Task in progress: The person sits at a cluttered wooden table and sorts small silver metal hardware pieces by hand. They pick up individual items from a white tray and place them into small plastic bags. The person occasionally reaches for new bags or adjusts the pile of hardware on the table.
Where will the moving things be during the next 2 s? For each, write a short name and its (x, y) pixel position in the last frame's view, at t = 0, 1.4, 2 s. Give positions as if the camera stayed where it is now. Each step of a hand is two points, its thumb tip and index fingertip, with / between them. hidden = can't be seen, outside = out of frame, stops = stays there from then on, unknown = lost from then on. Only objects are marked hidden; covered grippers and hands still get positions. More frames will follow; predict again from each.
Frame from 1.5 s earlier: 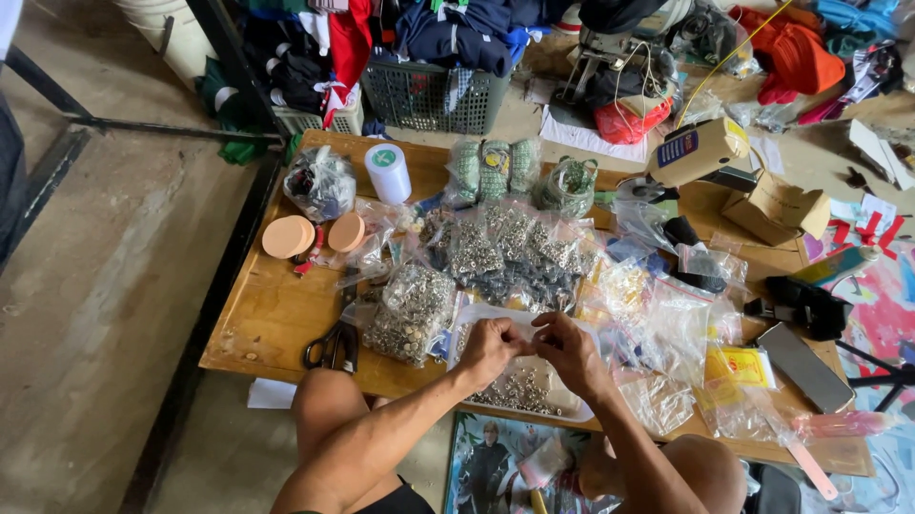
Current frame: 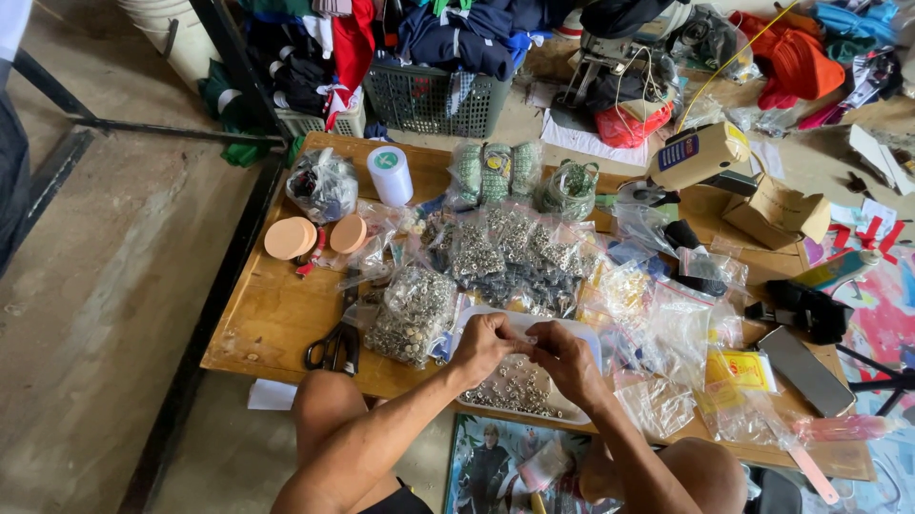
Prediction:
left hand: (546, 350)/(526, 346) (540, 357)/(534, 342) (524, 350)/(515, 337)

